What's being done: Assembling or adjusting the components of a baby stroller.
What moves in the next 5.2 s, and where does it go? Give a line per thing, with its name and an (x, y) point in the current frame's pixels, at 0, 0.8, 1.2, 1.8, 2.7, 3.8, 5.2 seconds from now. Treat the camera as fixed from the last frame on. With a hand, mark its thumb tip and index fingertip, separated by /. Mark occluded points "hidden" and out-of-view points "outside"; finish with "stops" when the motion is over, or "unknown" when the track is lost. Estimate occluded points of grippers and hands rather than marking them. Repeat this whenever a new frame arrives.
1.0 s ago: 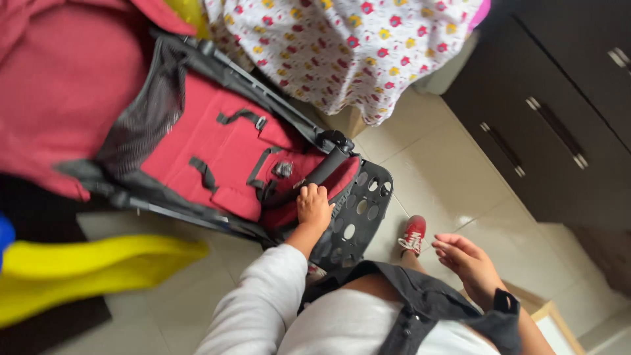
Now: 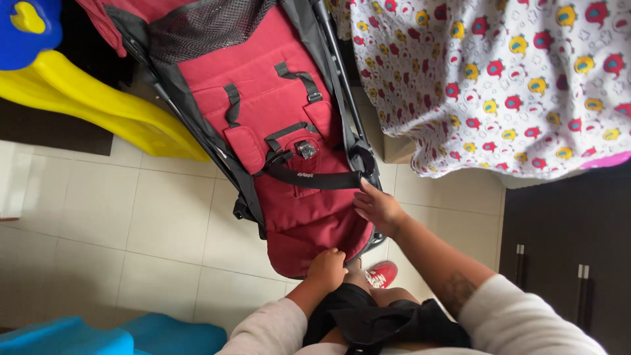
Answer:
red and black baby stroller: (276, 113) (273, 113) (273, 115) (276, 109) (250, 216) stops
black padded stroller bumper bar: (314, 179) (317, 194) (320, 209) (318, 212) outside outside outside
left hand: (345, 266)/(340, 260) (320, 186)/(320, 185) (320, 205)/(314, 199) (310, 210)/(305, 209) outside outside outside
right hand: (365, 185)/(358, 190) (369, 169)/(368, 175) (365, 154)/(359, 167) (372, 166)/(372, 179) outside outside outside

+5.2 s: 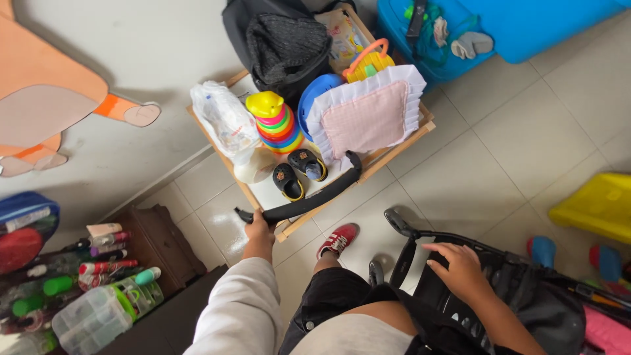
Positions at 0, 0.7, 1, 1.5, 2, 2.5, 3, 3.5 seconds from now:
red and black baby stroller: (587, 325) (587, 325) (587, 325) (587, 325) outside outside outside outside
black padded stroller bumper bar: (311, 202) (328, 197) (369, 197) hidden hidden hidden hidden hidden
left hand: (259, 207)/(260, 212) (314, 210)/(312, 214) (426, 234)/(418, 234) (509, 315)/(500, 314) (564, 320)/(529, 310) (507, 300)/(499, 294) outside/(494, 354) (499, 348)/(494, 340)
right hand: (429, 261)/(425, 246) (460, 307)/(460, 292) outside/(493, 345) outside outside outside outside outside

